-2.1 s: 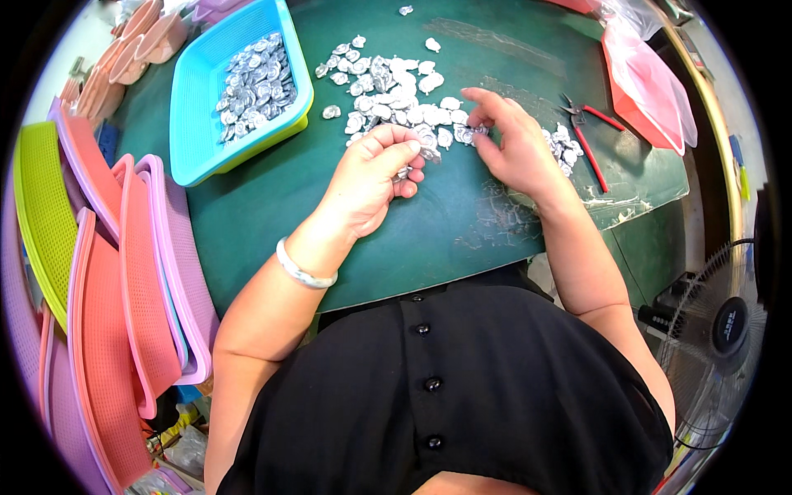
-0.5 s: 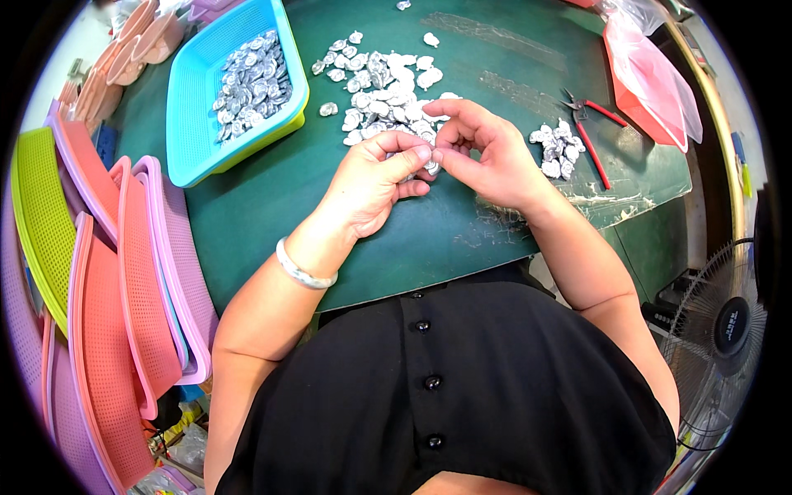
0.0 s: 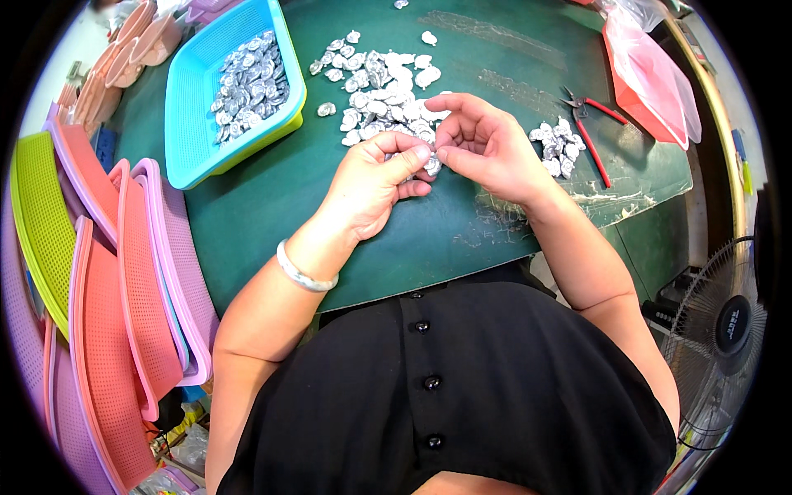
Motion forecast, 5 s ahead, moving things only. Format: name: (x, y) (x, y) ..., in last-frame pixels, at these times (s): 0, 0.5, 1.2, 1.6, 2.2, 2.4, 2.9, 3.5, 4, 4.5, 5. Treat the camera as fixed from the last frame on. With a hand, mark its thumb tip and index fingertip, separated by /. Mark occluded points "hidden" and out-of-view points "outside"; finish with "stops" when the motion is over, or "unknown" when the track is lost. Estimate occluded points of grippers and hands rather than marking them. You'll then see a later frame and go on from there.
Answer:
handful of silver metal pieces: (410, 174) hidden hidden (397, 165) (406, 182) (402, 179) (403, 171) (396, 172) (401, 179) (400, 182) (389, 169)
small silver metal piece: hidden hidden hidden (444, 155) (435, 151) (430, 146) (431, 148) hidden hidden hidden hidden
small silver metal piece: hidden hidden hidden hidden hidden hidden hidden (443, 135) (437, 139) (432, 146) (415, 136)
left hand: (424, 149)/(426, 147) (427, 152)/(428, 151) (421, 147)/(424, 148) (398, 133)/(407, 132) (424, 147)/(424, 155) (417, 142)/(420, 149) (414, 145)/(424, 133) (413, 145)/(421, 134) (417, 142)/(427, 151) (422, 151)/(422, 147) (400, 135)/(408, 134)
right hand: (443, 151)/(429, 110) (443, 153)/(430, 113) (458, 137)/(440, 104) (459, 157)/(447, 110) (449, 156)/(441, 98) (453, 151)/(445, 93) (457, 145)/(450, 92) (453, 144)/(441, 98) (453, 131)/(452, 92) (454, 138)/(450, 84) (683, 147)/(631, 211)

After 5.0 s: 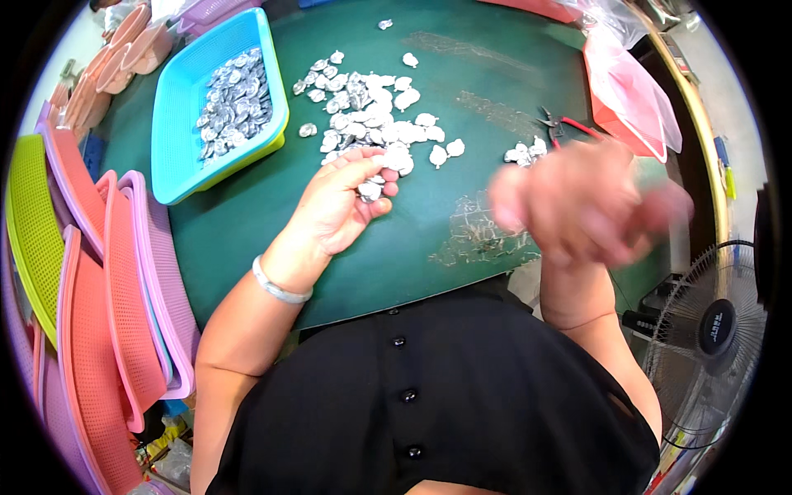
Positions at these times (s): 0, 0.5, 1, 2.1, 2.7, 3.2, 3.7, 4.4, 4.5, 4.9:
handful of silver metal pieces: (370, 189) (374, 185) (368, 180) (372, 73) (334, 127) (335, 142) (336, 156) hidden hidden hidden
pile of silver metal pieces: (375, 130) (375, 130) (375, 130) (375, 130) (375, 152) (367, 160) (363, 174) (370, 175) (378, 176) (364, 177)
left hand: (382, 156)/(389, 156) (379, 153)/(386, 147) (377, 146)/(380, 142) (339, 16)/(402, 38) (315, 81)/(366, 84) (325, 114)/(361, 94) (343, 126)/(360, 105) (363, 190)/(365, 165) (366, 188)/(369, 167) (332, 163)/(328, 159)

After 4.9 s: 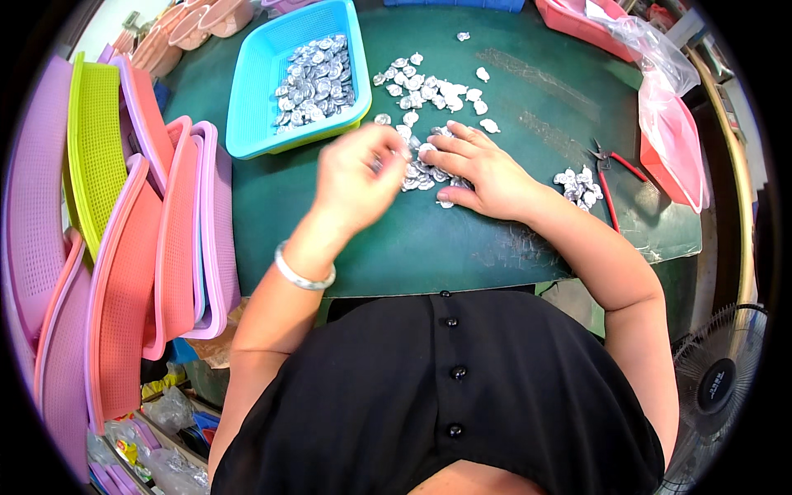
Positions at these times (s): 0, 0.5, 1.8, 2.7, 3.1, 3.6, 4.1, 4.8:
pile of silver metal pieces: (428, 171) (441, 172) (494, 185) stops
small silver metal piece: hidden hidden hidden hidden hidden (491, 180) (486, 182) (473, 178)
left hand: (399, 153)/(397, 149) (344, 101)/(339, 96) (467, 175)/(469, 166) (468, 168)/(478, 156) (455, 159)/(465, 157) (474, 181)/(478, 190) (471, 179)/(472, 184) (457, 170)/(465, 169)
right hand: (445, 193)/(429, 156) (480, 190)/(465, 158) (504, 160)/(499, 125) (497, 156)/(489, 129) (506, 186)/(484, 157) (504, 176)/(494, 134) (501, 182)/(491, 136) (509, 175)/(495, 146)

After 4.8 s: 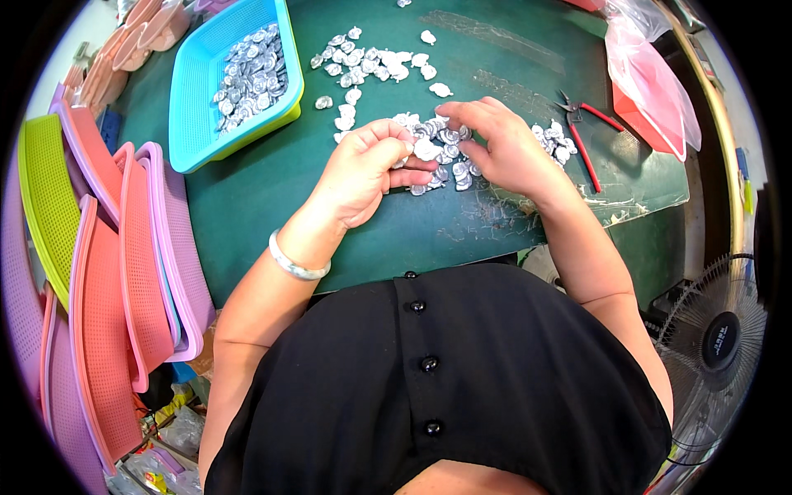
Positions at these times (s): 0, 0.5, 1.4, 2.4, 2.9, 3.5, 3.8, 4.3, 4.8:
small silver metal piece: hidden hidden hidden hidden hidden (456, 141) (444, 154) (440, 144) (428, 146)
left hand: (407, 143)/(416, 141) (403, 138)/(411, 137) (416, 138)/(422, 144) (426, 152)/(431, 125) (414, 139)/(425, 130) (429, 139)/(432, 144) (431, 145)/(430, 159) (425, 143)/(427, 153) (411, 139)/(417, 144)
right hand: (468, 140)/(447, 111) (472, 139)/(451, 106) (462, 141)/(445, 101) (458, 139)/(449, 89) (486, 117)/(473, 82) (467, 141)/(453, 96) (457, 150)/(438, 101) (460, 142)/(445, 95) (472, 120)/(458, 77)

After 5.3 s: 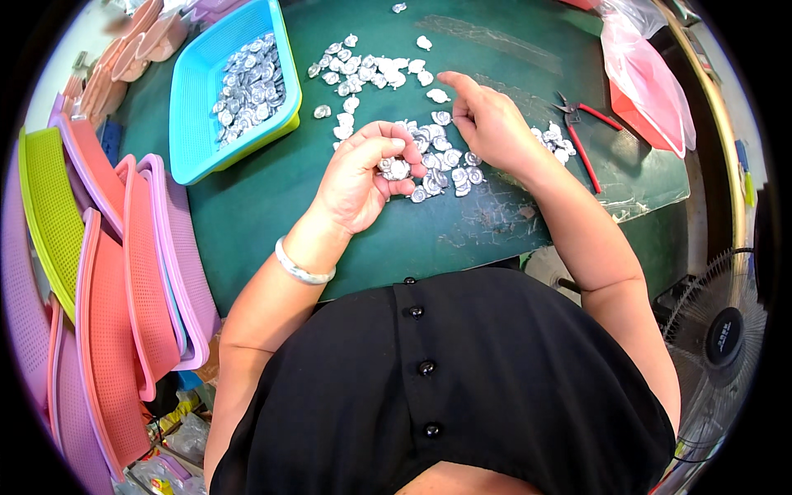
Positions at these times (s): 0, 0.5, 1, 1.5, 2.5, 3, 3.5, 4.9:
handful of silver metal pieces: (394, 168) (397, 172) (401, 173) (399, 173) (385, 171) (385, 170) (390, 171) (372, 165)
left hand: (395, 141)/(405, 139) (408, 128)/(419, 142) (411, 135)/(419, 143) (411, 140)/(418, 123) (399, 142)/(408, 137) (399, 139)/(409, 134) (404, 134)/(410, 139) (380, 131)/(386, 129)
right hand: (463, 117)/(444, 83) (457, 123)/(438, 78) (446, 133)/(436, 76) (448, 139)/(440, 70) (455, 103)/(436, 65) (451, 106)/(432, 65) (438, 124)/(428, 72) (432, 148)/(403, 120)

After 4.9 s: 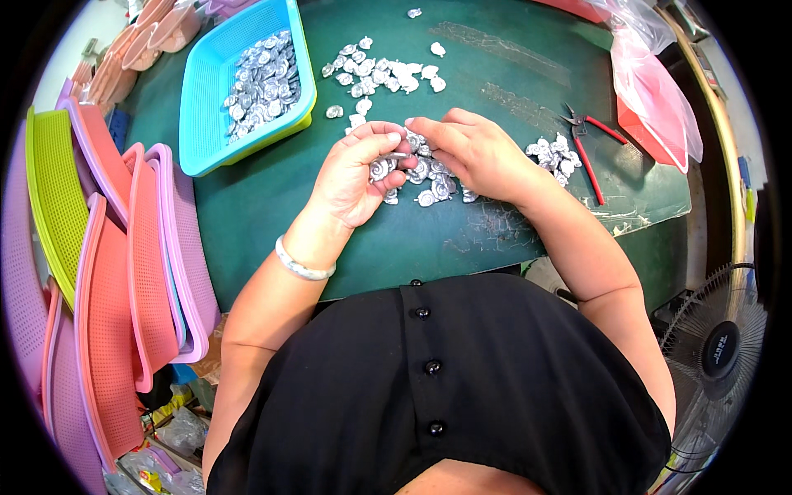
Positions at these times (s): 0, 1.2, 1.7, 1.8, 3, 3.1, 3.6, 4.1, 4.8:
handful of silver metal pieces: (382, 167) (395, 185) (383, 157) (383, 157) (403, 180) (401, 180) (403, 185) (389, 170) (246, 102)
left hand: (392, 134)/(398, 132) (416, 149)/(419, 158) (416, 153)/(418, 149) (416, 154)/(419, 149) (424, 144)/(429, 157) (421, 142)/(427, 156) (422, 148)/(427, 154) (403, 141)/(416, 144) (244, 64)/(247, 55)
right hand: (442, 153)/(415, 125) (450, 138)/(440, 89) (458, 132)/(447, 81) (460, 126)/(449, 83) (447, 129)/(439, 93) (447, 128)/(436, 94) (446, 148)/(437, 93) (523, 125)/(512, 114) (587, 150)/(589, 125)

